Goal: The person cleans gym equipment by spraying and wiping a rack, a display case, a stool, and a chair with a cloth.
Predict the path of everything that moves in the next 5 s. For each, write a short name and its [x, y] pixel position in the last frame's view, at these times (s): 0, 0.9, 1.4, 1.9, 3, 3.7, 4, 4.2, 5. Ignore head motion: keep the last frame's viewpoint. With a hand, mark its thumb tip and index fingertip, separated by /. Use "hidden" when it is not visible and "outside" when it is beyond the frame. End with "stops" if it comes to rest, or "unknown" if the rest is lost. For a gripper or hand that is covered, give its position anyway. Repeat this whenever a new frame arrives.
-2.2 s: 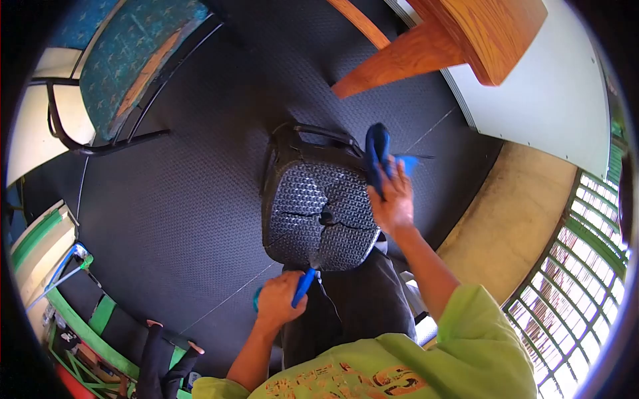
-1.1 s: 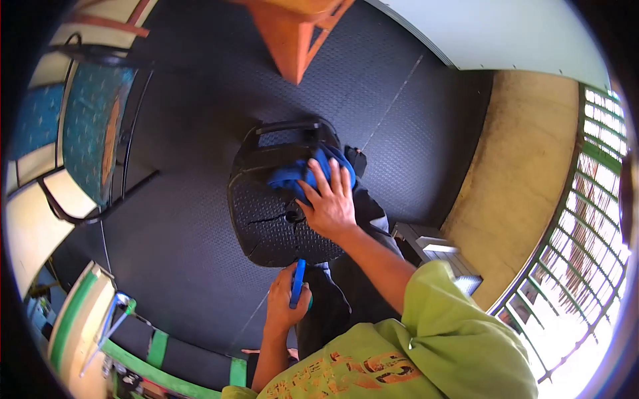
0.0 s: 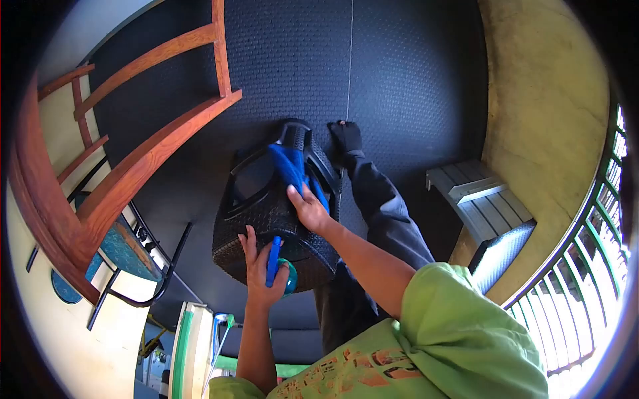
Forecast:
black plastic stool: [275, 211] [277, 211] [280, 215] [288, 222] [294, 223] [281, 223] [281, 216] [284, 213] [274, 220]
blue and black cloth: [294, 170] [295, 152] [330, 180] [330, 208] [346, 218] [337, 165] [334, 162] [344, 190] [291, 162]
blue spray bottle: [279, 267] [286, 265] [286, 266] [288, 270] [316, 281] [305, 285] [311, 281] stops
left hand: [283, 267]/[277, 245] [289, 265]/[270, 232] [286, 262]/[268, 233] [285, 261]/[271, 234] [317, 279]/[316, 263] [313, 287]/[313, 269] [316, 283]/[316, 268] stops
right hand: [296, 193]/[302, 190] [305, 170]/[303, 158] [337, 163]/[337, 153] [337, 225]/[336, 222] [341, 224]/[326, 226] [340, 192]/[338, 192] [330, 177]/[328, 180] [338, 184]/[333, 187] [305, 193]/[300, 192]

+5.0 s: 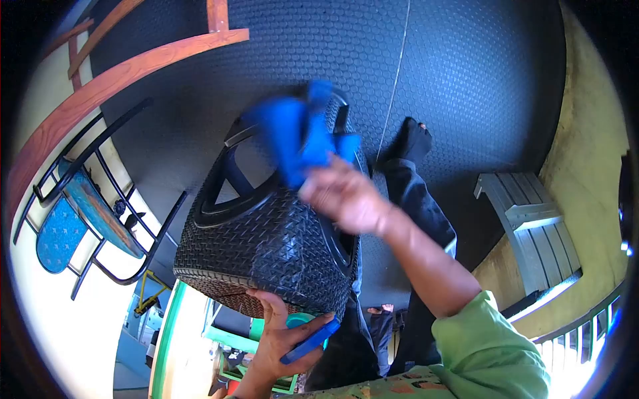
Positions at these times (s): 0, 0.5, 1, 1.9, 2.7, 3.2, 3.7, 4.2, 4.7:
black plastic stool: [270, 219] [262, 215] [260, 223] [259, 296] [241, 299] [264, 287] [237, 294] [248, 285] [249, 281]
blue and black cloth: [302, 135] [295, 109] [306, 137] [344, 296] [233, 261] [301, 257] [328, 289] [304, 250] [265, 232]
blue spray bottle: [308, 335] [309, 336] [309, 335] [251, 345] [274, 349] [256, 332] [256, 335] [252, 338] [272, 344]
left hand: [316, 344]/[326, 320] [322, 350]/[329, 319] [320, 346]/[330, 319] [257, 348]/[253, 326] [277, 355]/[266, 332] [264, 339]/[249, 317] [263, 343]/[248, 322] [260, 348]/[246, 330] [276, 353]/[269, 334]
right hand: [318, 194]/[310, 189] [312, 126]/[305, 124] [301, 188]/[304, 182] [324, 328]/[332, 298] [269, 316]/[240, 288] [293, 299]/[301, 269] [330, 320]/[342, 307] [278, 241]/[287, 210] [244, 233]/[264, 208]

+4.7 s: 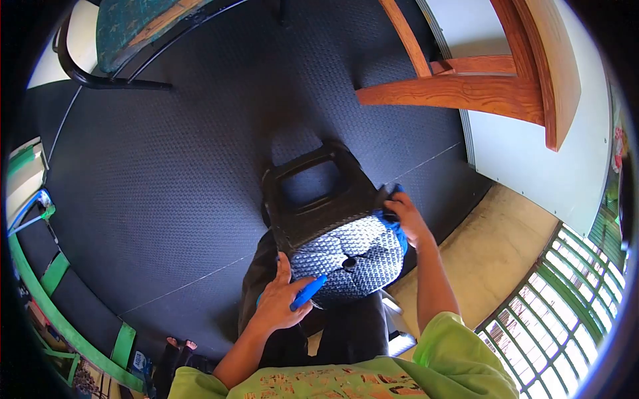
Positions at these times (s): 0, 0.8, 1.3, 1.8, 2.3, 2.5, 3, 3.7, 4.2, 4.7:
black plastic stool: [332, 227] [317, 241] [311, 251] [303, 250] [307, 246] [307, 249] [310, 249] [325, 245] [315, 258] [304, 267]
blue and black cloth: [389, 209] [373, 232] [345, 209] [331, 194] [331, 180] [338, 191] [339, 213] [346, 203] [352, 248] [344, 247]
blue spray bottle: [306, 293] [317, 287] [350, 294] [361, 298] [356, 296] [352, 301] [350, 302] [353, 298] [354, 294] [334, 301]
left hand: [310, 303]/[314, 280] [319, 281]/[301, 262] [353, 299]/[344, 278] [362, 305]/[358, 285] [363, 303]/[354, 288] [358, 307]/[352, 292] [348, 308]/[344, 290] [348, 302]/[337, 276] [357, 301]/[340, 276] [335, 308]/[320, 281]
right hand: [386, 203]/[385, 200] [373, 251]/[370, 244] [339, 222]/[341, 221] [332, 204]/[331, 201] [331, 186]/[328, 186] [335, 201]/[332, 201] [343, 225]/[339, 219] [347, 209]/[344, 205] [361, 246]/[357, 244] [363, 259]/[355, 245]

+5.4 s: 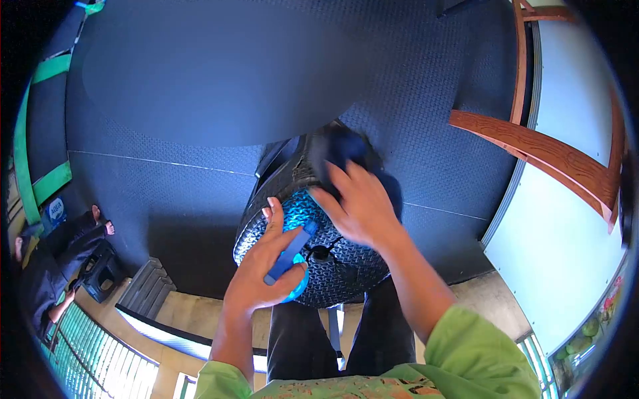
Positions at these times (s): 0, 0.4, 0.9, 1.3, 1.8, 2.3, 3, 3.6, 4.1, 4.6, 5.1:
black plastic stool: [315, 219] [330, 207] [352, 221] [373, 210] stops
blue and black cloth: [342, 158] [373, 167] [432, 196] [462, 211] [399, 169] [397, 179] [377, 128] [387, 136] [385, 146] [387, 133] [375, 133]
blue spray bottle: [290, 261] [302, 268] [327, 291] [379, 176] [389, 130] [395, 141] [393, 125] [401, 127] [401, 130] [374, 119] [350, 114]
left hand: [299, 268]/[303, 228] [314, 276]/[326, 237] [334, 304]/[345, 267] [388, 179]/[369, 139] [391, 128]/[390, 108] [390, 141]/[394, 120] [387, 129]/[389, 101] [394, 132]/[399, 102] [393, 134]/[402, 104] [385, 118]/[374, 87] [364, 116]/[350, 90]
right hand: [319, 201]/[330, 174] [367, 179]/[377, 171] [414, 209]/[418, 221] [476, 216]/[466, 207] [394, 173]/[388, 169] [392, 181]/[388, 177] [372, 138]/[369, 129] [369, 139]/[362, 134] [389, 176]/[382, 161] [384, 148]/[378, 144] [367, 152]/[361, 155]

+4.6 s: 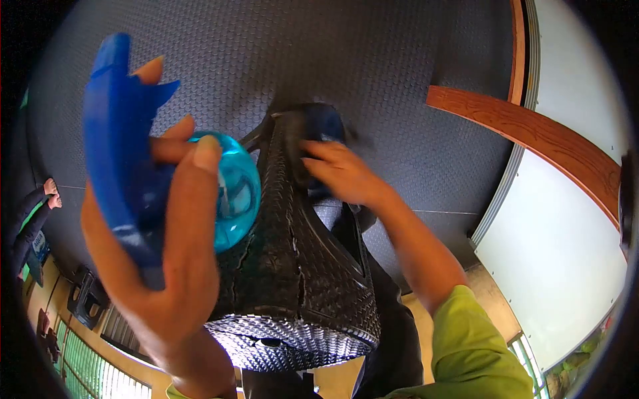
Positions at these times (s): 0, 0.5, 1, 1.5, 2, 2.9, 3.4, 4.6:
black plastic stool: [292, 254] [292, 254] [292, 254] [206, 313] [208, 296] [208, 266] [220, 262] [242, 284]
blue and black cloth: [319, 135] [276, 150] [199, 245] [161, 307] [183, 309] [245, 139] [240, 158] [155, 236]
blue spray bottle: [168, 175] [141, 168] [75, 170] [113, 338] [170, 350] [185, 297] [185, 291] [183, 296]
left hand: [204, 156]/[162, 85] [165, 162]/[134, 111] [108, 196]/[57, 143] [117, 336]/[97, 320] [174, 352]/[158, 331] [191, 302]/[177, 275] [193, 314]/[184, 269] [195, 322]/[178, 277]
right hand: [314, 161]/[308, 152] [255, 194]/[261, 188] [246, 213]/[262, 200] [167, 326]/[174, 300] [186, 323]/[180, 297] [238, 153]/[257, 146] [234, 161]/[246, 149] [154, 229]/[146, 221]

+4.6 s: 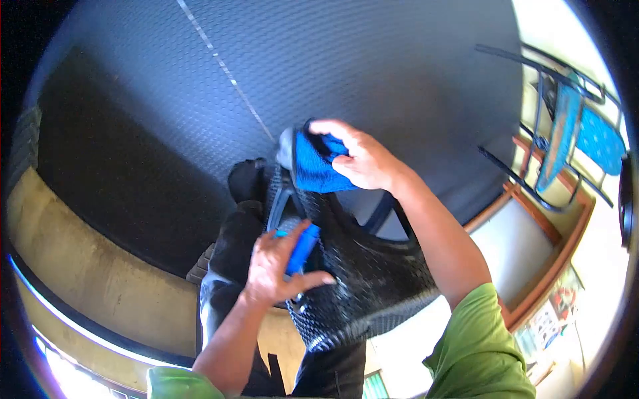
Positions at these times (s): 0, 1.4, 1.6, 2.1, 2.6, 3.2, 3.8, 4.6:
black plastic stool: [354, 259] [337, 260] [359, 259] [404, 257] [411, 233] stops
blue and black cloth: [315, 160] [396, 313] [404, 320] [421, 308] [508, 309] [413, 179] [384, 186] [377, 341]
blue spray bottle: [300, 247] [332, 358] [388, 362] [457, 317] [399, 319] [319, 266] [327, 259] [326, 287]
left hand: [330, 284]/[305, 222] [348, 357]/[333, 327] [404, 362]/[399, 321] [459, 321]/[465, 299] [398, 323]/[417, 299] [326, 275]/[338, 249] [332, 270]/[346, 242] [325, 296]/[342, 275]
right hand: [338, 161]/[318, 134] [411, 316]/[400, 274] [418, 317]/[413, 281] [435, 298]/[421, 284] [505, 320]/[515, 301] [390, 185]/[395, 182] [365, 205]/[370, 204] [359, 355]/[374, 350]

